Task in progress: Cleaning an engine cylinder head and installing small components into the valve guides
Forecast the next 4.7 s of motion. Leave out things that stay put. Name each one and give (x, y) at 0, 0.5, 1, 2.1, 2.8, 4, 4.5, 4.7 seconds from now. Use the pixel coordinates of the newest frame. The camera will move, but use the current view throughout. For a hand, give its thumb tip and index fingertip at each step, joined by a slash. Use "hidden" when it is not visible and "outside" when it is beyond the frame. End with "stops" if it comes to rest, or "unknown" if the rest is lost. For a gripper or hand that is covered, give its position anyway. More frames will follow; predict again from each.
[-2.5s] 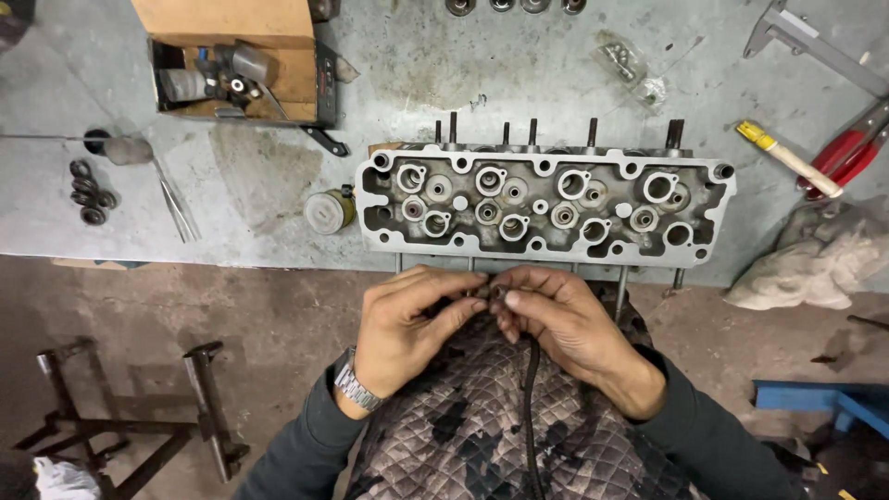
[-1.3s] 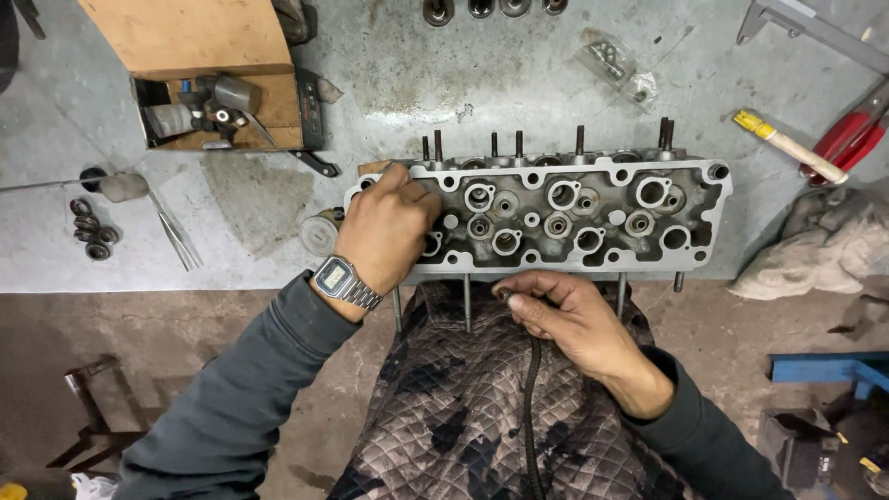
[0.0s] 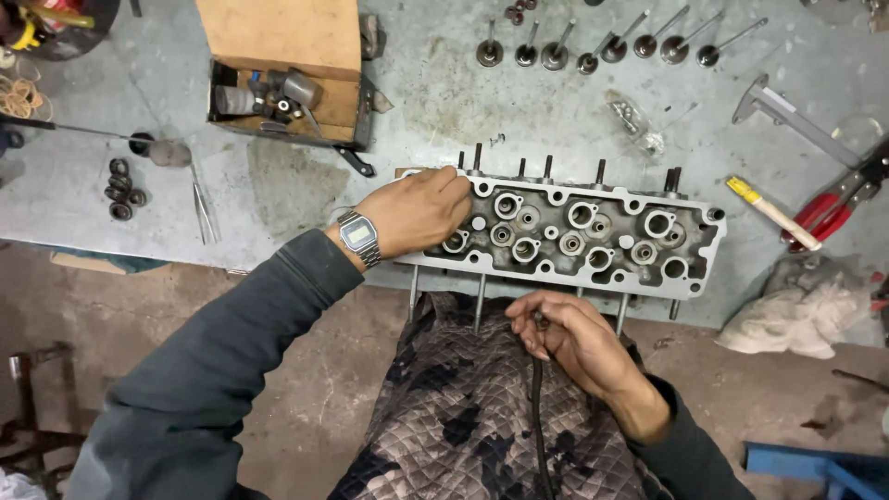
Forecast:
left hand: (453, 206)/(450, 202) (459, 216)/(460, 203) (455, 218)/(463, 205) (463, 221)/(459, 215) (466, 220)/(460, 215) (465, 216)/(456, 215) stops

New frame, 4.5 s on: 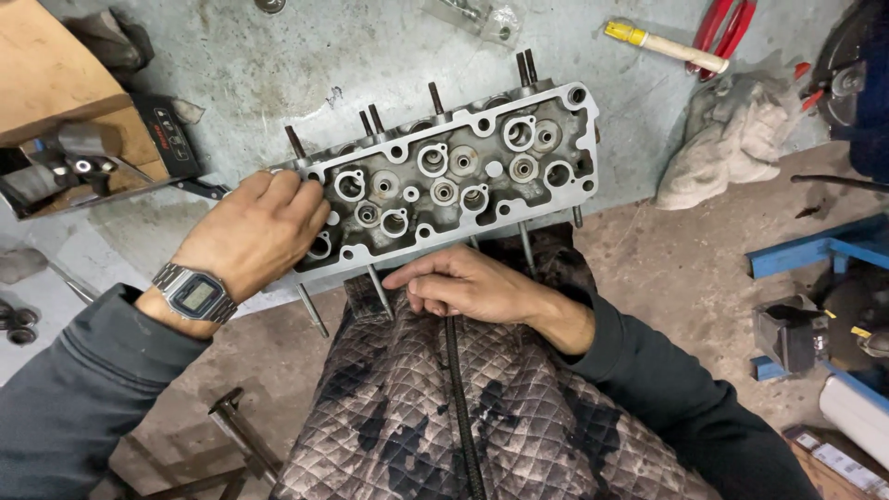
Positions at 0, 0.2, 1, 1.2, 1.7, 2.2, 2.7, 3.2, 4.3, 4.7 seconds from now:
round metal valve spring seat: (21, 335) (21, 335) (21, 335) (21, 335) (21, 335) (18, 331) (4, 363) (252, 256) (274, 239) (274, 239)
left hand: (311, 213)/(304, 217) (301, 212)/(301, 212) (357, 356)/(336, 322) (293, 358)/(275, 333) (139, 363)/(139, 349) (44, 332)/(6, 339) (35, 358)/(9, 375) (233, 273)/(246, 274) (232, 264)/(210, 249) (55, 323)/outside
right hand: (417, 284)/(390, 282) (420, 284)/(393, 281) (396, 304)/(404, 340) (378, 340)/(389, 369) (377, 350)/(368, 351) (378, 320)/(371, 326) (264, 362)/(273, 376) (290, 361)/(293, 369) (302, 303)/(296, 278) (359, 326)/(358, 324)

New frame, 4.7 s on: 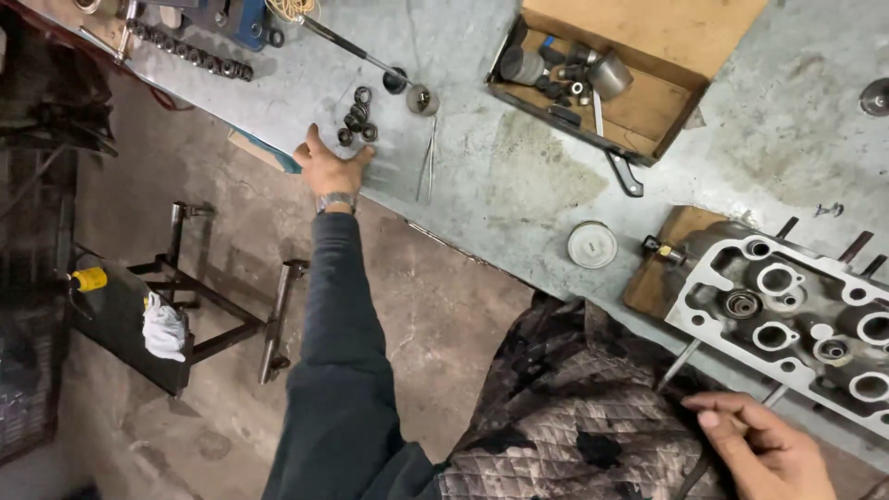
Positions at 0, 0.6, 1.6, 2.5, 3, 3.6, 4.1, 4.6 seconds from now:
left hand: (370, 148)/(316, 125) (382, 100)/(353, 83) (385, 93)/(377, 108) outside/(816, 479) outside (836, 371)/(877, 342) (844, 355)/outside (822, 366)/(861, 336)
right hand: (699, 416)/(686, 408) (694, 415)/(677, 405) (687, 411)/(672, 402) (743, 398)/(688, 403) outside outside outside outside

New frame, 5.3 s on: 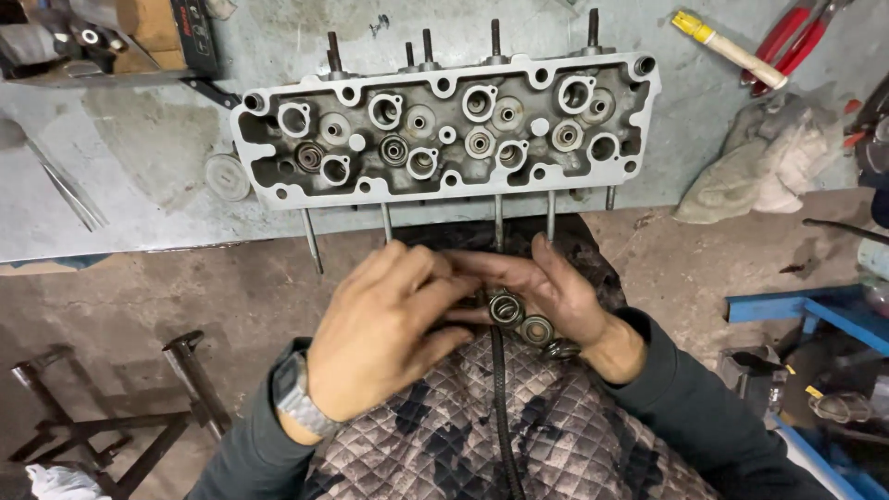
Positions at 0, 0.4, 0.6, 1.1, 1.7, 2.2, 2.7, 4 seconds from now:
round metal valve spring seat: (506, 307) (534, 308) (492, 209) (479, 135) stops
round metal valve spring seat: hidden hidden hidden hidden hidden hidden (634, 296) (599, 131)
round metal valve spring seat: hidden hidden (513, 308) (536, 311) hidden hidden hidden hidden
round metal valve spring seat: (561, 350) (591, 354) (608, 362) (632, 361) (651, 353) (668, 343) (678, 340) (689, 327)
round metal valve spring seat: (536, 331) (563, 334) (581, 342) (602, 342) (623, 334) (635, 328) (647, 322) hidden
bunch of small valve stem seals: hidden hidden (537, 304) (558, 307) hidden hidden hidden hidden
left hand: (470, 335)/(464, 283) (531, 326)/(526, 286) (499, 237)/(482, 201) (479, 154)/(455, 136) (565, 344)/(562, 299) (631, 355)/(660, 311) (638, 291)/(634, 276) (659, 348)/(661, 302)
right hand: (539, 241)/(449, 253) (563, 245)/(485, 265) (572, 254)/(488, 272) (595, 259)/(500, 284) (629, 244)/(525, 263) (653, 218)/(536, 254) (661, 225)/(549, 252) (681, 200)/(567, 237)

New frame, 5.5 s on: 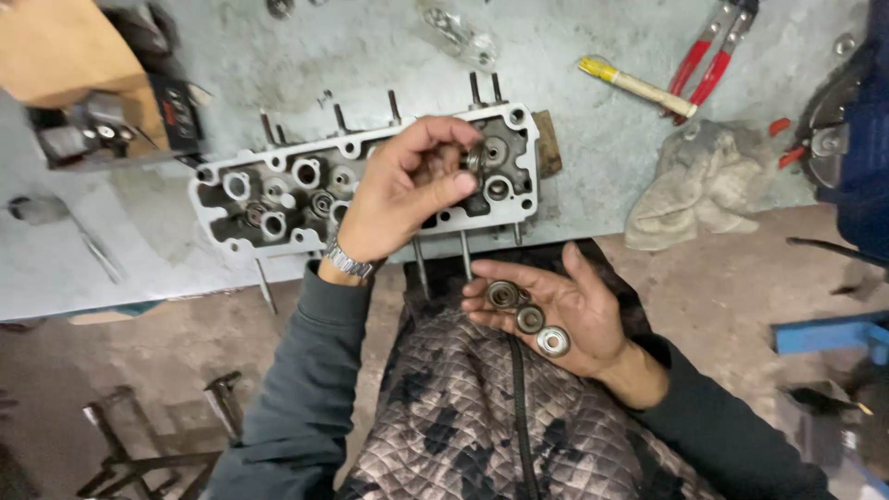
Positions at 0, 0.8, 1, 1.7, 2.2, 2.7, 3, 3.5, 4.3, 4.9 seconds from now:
round metal valve spring seat: (472, 158) (498, 152) stops
round metal valve spring seat: (503, 294) (503, 297) (507, 295) (499, 295) (501, 292) (496, 278) (481, 291) (414, 162) stops
round metal valve spring seat: (553, 340) (555, 339) (558, 339) (549, 336) (551, 335) (549, 329) (533, 331) (531, 330) (529, 328) (446, 315)
round metal valve spring seat: (529, 318) (532, 317) (536, 315) (526, 314) (529, 312) (526, 306) (504, 310) (502, 310) (503, 304) (439, 311)
bunch of small valve stem seals: (524, 296) (524, 297) (530, 295) (521, 294) (524, 292) (516, 285) (495, 290) (485, 289) (490, 283) (429, 288)
left hand: (472, 178)/(475, 138) (469, 156)/(507, 117) (465, 148)/(499, 121) (490, 156)/(498, 135) (491, 155)/(486, 150) (471, 268)/(464, 226) (479, 310)/(472, 267) (404, 169)/(408, 143) (446, 247)/(433, 219) (429, 329)/(430, 294)
right hand: (568, 246)/(475, 265) (564, 248)/(475, 271) (571, 249)/(481, 270) (559, 247)/(471, 270) (563, 247)/(474, 267) (582, 235)/(472, 246) (553, 233)/(449, 251) (546, 238)/(449, 261) (558, 229)/(453, 248) (470, 243)/(394, 269)

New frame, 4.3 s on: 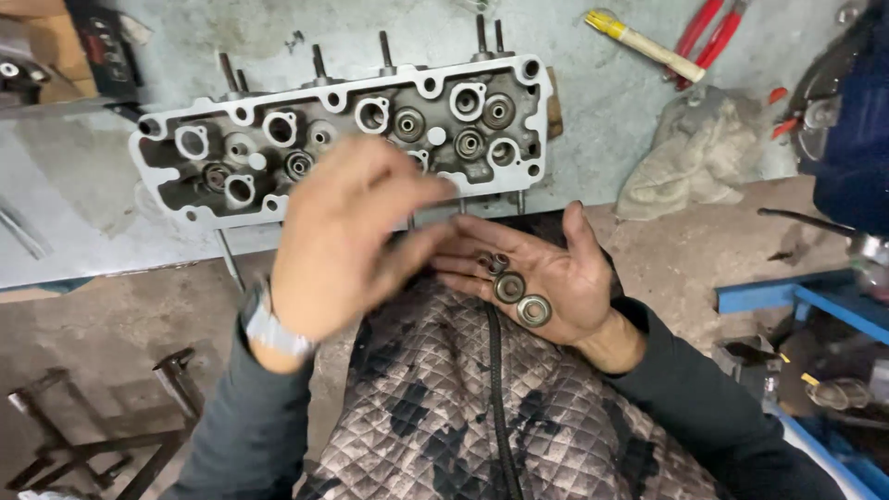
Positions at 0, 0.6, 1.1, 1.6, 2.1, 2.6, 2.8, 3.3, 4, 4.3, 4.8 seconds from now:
round metal valve spring seat: (533, 310) (446, 297) (323, 136) stops
round metal valve spring seat: (510, 286) (442, 293) (386, 300) (369, 307) (321, 307) (269, 324) (162, 207) (193, 150) (224, 155) (213, 154) (216, 157)
bunch of small valve stem seals: (496, 262) (428, 269) (372, 274) (360, 280) (315, 276) (250, 290) (225, 296) (240, 289) stops
left hand: (450, 222)/(438, 191) (431, 315)/(433, 276) (315, 159)/(310, 112) (309, 155)/(311, 115) (285, 191)/(296, 176) (267, 336)/(258, 307) (172, 237)/(154, 191) (200, 169)/(171, 137) (220, 171)/(218, 141) (201, 167)/(200, 139) (207, 169)/(205, 147)
right hand: (574, 205)/(454, 223) (477, 218)/(387, 246) (424, 235)/(346, 257) (425, 248)/(339, 251) (408, 263)/(307, 225) (337, 272)/(259, 239) (264, 278)/(212, 267) (273, 274)/(230, 263) (245, 288)/(232, 243) (247, 288)/(226, 268) (246, 285)/(229, 268)

